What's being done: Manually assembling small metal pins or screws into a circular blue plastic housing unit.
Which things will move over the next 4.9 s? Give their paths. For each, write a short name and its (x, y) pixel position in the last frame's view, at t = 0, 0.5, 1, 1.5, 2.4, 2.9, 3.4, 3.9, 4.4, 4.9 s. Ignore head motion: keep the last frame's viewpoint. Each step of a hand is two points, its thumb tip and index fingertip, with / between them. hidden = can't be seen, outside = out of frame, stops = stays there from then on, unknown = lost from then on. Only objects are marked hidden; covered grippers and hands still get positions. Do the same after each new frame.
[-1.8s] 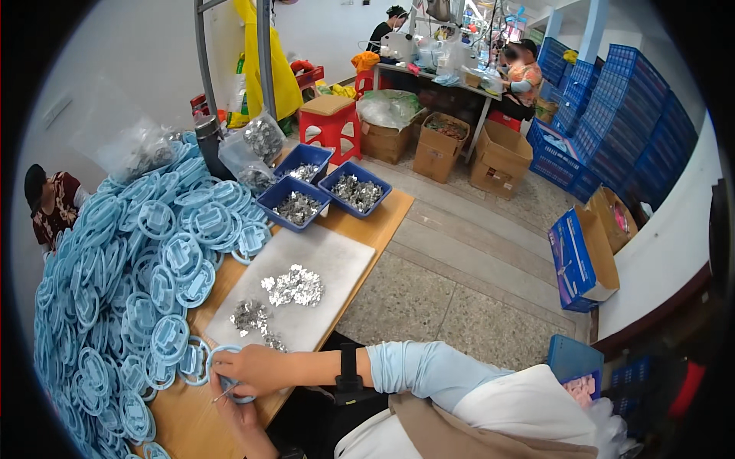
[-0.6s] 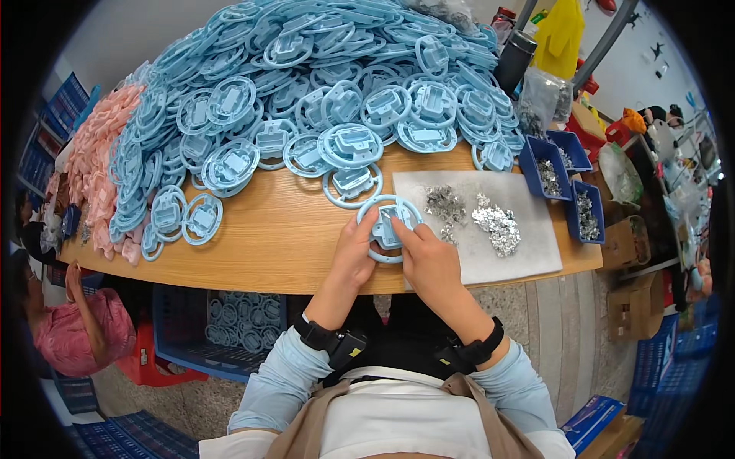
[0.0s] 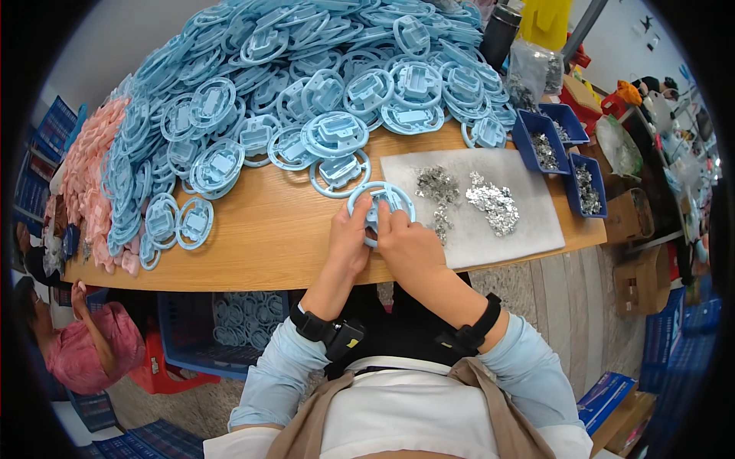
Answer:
light blue plastic ring housing: (381, 212) (376, 229) (366, 246) (363, 244) (386, 254) (382, 256) (381, 256) (388, 241) (445, 245) (406, 237)
thin dark-handled screwdriver: hidden (403, 201) (392, 225) (412, 158) (393, 199) (386, 217) (401, 209) (440, 204) (485, 200) (427, 187)
left hand: (367, 196)/(375, 193) (360, 209)/(372, 208) (350, 226)/(357, 223) (352, 222)/(356, 217) (379, 221)/(384, 223) (368, 221)/(375, 220) (371, 226)/(375, 224) (357, 217)/(375, 212) (433, 209)/(448, 202) (393, 207)/(402, 198)
right hand: (392, 237)/(386, 205) (401, 224)/(397, 202) (389, 247)/(379, 224) (423, 166)/(424, 162) (388, 221)/(390, 212) (392, 237)/(392, 229) (393, 244)/(395, 224) (402, 239)/(414, 204) (463, 251)/(474, 217) (419, 237)/(431, 205)

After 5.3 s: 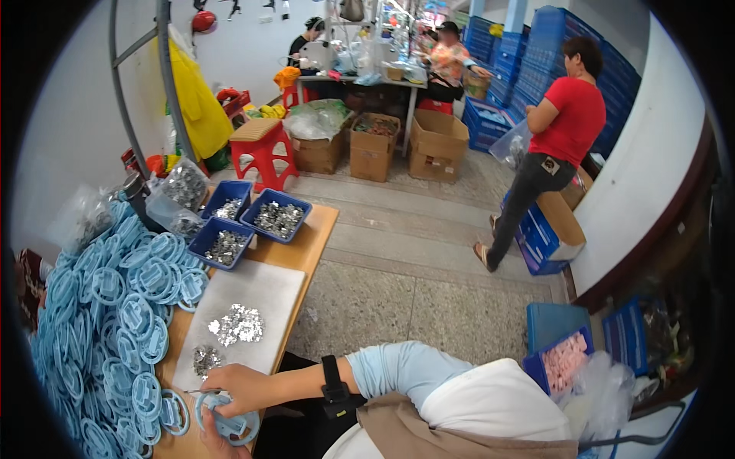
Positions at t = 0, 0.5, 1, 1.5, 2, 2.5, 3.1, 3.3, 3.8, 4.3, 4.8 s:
light blue plastic ring housing: (227, 418) (229, 417) (229, 431) (221, 432) (214, 451) outside hidden hidden hidden hidden hidden
light blue plastic ring housing: outside outside outside outside outside outside outside outside outside (209, 442) (210, 442)
thin dark-handled screwdriver: (199, 392) (199, 391) (200, 407) (214, 394) (228, 380) (228, 370) (217, 358) (226, 359) (221, 353) (221, 346) (238, 352)
left hand: (202, 412)/(206, 399) (204, 413)/(207, 401) (204, 427)/(209, 415) (203, 434)/(203, 424) outside/(195, 452) outside unknown
right hand: (225, 411)/(209, 391) (225, 410)/(210, 392) (224, 423)/(205, 406) (221, 415)/(199, 396) (224, 388)/(219, 386) (227, 376)/(222, 375) (223, 371)/(218, 370) (231, 365)/(225, 364) (224, 361)/(219, 359) (223, 354)/(219, 350) (242, 363)/(236, 358)

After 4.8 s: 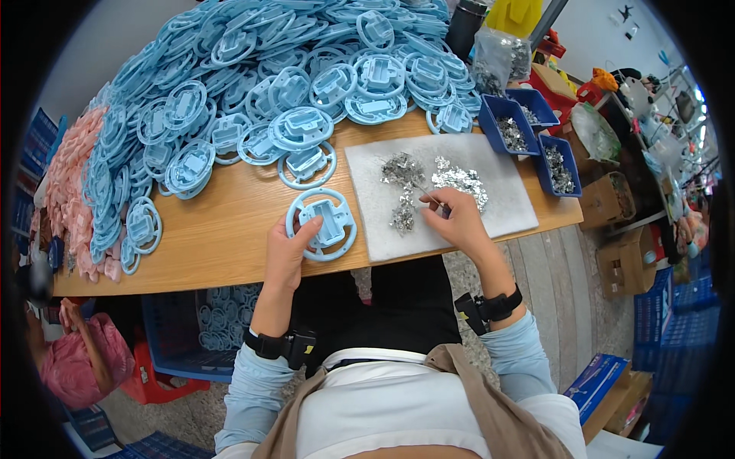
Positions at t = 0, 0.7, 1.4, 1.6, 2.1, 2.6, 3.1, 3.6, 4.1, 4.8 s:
light blue plastic ring housing: (322, 225) (340, 224) (357, 234) (361, 235) (357, 238) (357, 243) (358, 244) (353, 237) (352, 235) (363, 254)
thin dark-handled screwdriver: (435, 201) (439, 200) (437, 209) (408, 212) (364, 220) (370, 212) (373, 205) hidden hidden (386, 223)
small metal contact piece: hidden hidden (427, 211) (389, 206) (361, 214) (364, 219) (360, 216) hidden hidden hidden
left hand: (318, 218)/(315, 214) (334, 211)/(334, 206) (349, 218)/(353, 214) (351, 217)/(356, 216) (349, 218)/(353, 219) (357, 215)/(360, 215) (354, 217)/(357, 216) (346, 220)/(350, 216) (347, 222)/(349, 219) (360, 246)/(367, 237)
right hand: (428, 210)/(426, 202) (432, 205)/(434, 203) (436, 214)/(435, 209) (402, 212)/(400, 205) (377, 223)/(370, 214) (373, 228)/(368, 214) (370, 223)/(366, 212) (384, 247)/(370, 221) (380, 252)/(364, 220) (385, 234)/(372, 216)

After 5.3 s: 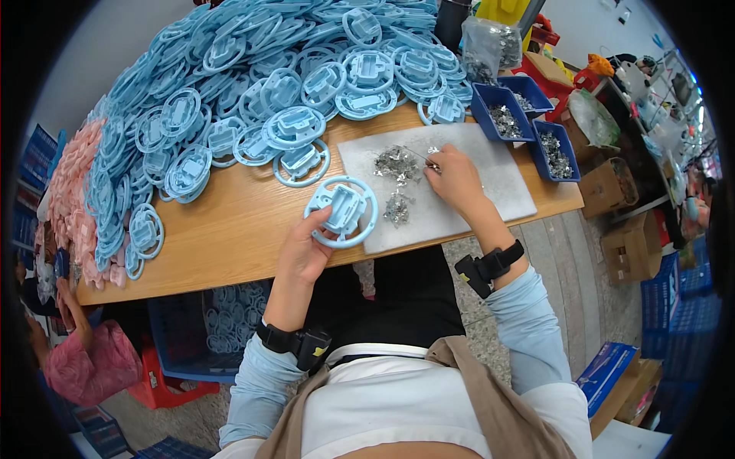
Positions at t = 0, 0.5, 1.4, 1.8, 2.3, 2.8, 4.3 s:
thin dark-handled screwdriver: (425, 161) (427, 192) (348, 193) hidden hidden hidden (363, 197)
left hand: (323, 203)/(330, 197) (340, 215)/(340, 204) (332, 207)/(344, 204) (328, 208)/(338, 203) (323, 207)/(334, 203) (326, 211)/(335, 204) (319, 205)/(335, 204)
right hand: (430, 169)/(433, 166) (435, 201)/(433, 198) (353, 201)/(356, 196) (362, 214)/(353, 193) (369, 231)/(352, 205) (371, 236)/(354, 205) (367, 213)/(361, 193)

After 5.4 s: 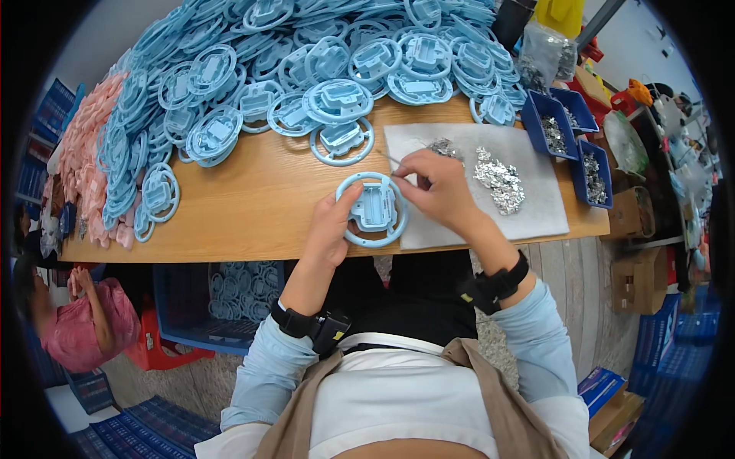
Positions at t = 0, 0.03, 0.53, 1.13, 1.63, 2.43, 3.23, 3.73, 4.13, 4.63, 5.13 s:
light blue plastic ring housing: (372, 210) (372, 210) (374, 213) (373, 215) (374, 216) (328, 239) hidden hidden hidden hidden hidden
light blue plastic ring housing: (342, 140) (342, 140) (342, 140) (342, 140) (342, 140) (342, 140) (328, 228) (329, 234) (349, 213) stops
thin dark-handled screwdriver: (402, 166) (396, 172) (389, 195) (383, 187) (388, 190) (353, 192) (299, 266) (386, 208) (450, 167) (441, 163) (425, 165)
small metal contact piece: (393, 176) (384, 180) (372, 187) (375, 192) hidden hidden hidden hidden hidden hidden hidden
left hand: (359, 184)/(369, 186) (359, 184)/(369, 186) (361, 186)/(371, 187) (365, 190)/(373, 191) (365, 191)/(374, 190) (311, 216)/(324, 210) (263, 294)/(278, 290) (295, 216)/(308, 207) (327, 185)/(334, 182) (384, 175)/(380, 166) (394, 173)/(392, 180)
right hand: (402, 182)/(403, 175) (397, 186)/(398, 179) (387, 199)/(386, 192) (386, 199)/(389, 193) (387, 204)/(390, 187) (335, 224)/(336, 194) (331, 263)/(329, 256) (374, 239)/(373, 231) (451, 187)/(458, 189) (448, 184)/(451, 181) (435, 185)/(432, 178)

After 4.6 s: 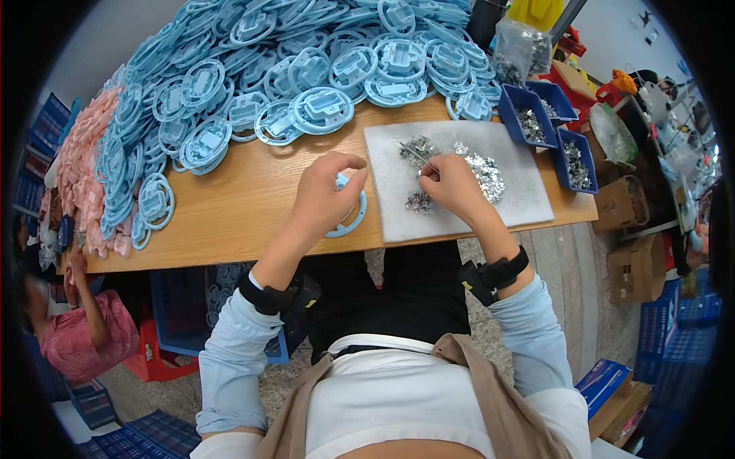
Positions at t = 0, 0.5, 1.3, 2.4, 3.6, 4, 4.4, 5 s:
light blue plastic ring housing: (342, 207) (342, 207) (342, 207) (342, 207) (342, 207) (326, 207) (328, 205) (327, 212)
thin dark-handled screwdriver: (419, 161) (402, 162) (403, 157) (355, 158) (396, 167) (328, 181) stops
small metal contact piece: hidden (403, 177) (375, 168) (341, 174) (373, 167) (320, 182) hidden hidden
left hand: (362, 173)/(358, 165) (372, 171)/(372, 179) (376, 169)/(381, 180) (313, 172)/(317, 167) (329, 154)/(331, 143) (307, 197)/(302, 187) (340, 215)/(312, 171) (334, 224)/(316, 186)
right hand: (427, 180)/(430, 178) (412, 180)/(409, 174) (383, 176)/(383, 175) (347, 177)/(350, 170) (380, 174)/(378, 164) (330, 190)/(324, 181) (333, 188)/(323, 179) (335, 193)/(329, 185)

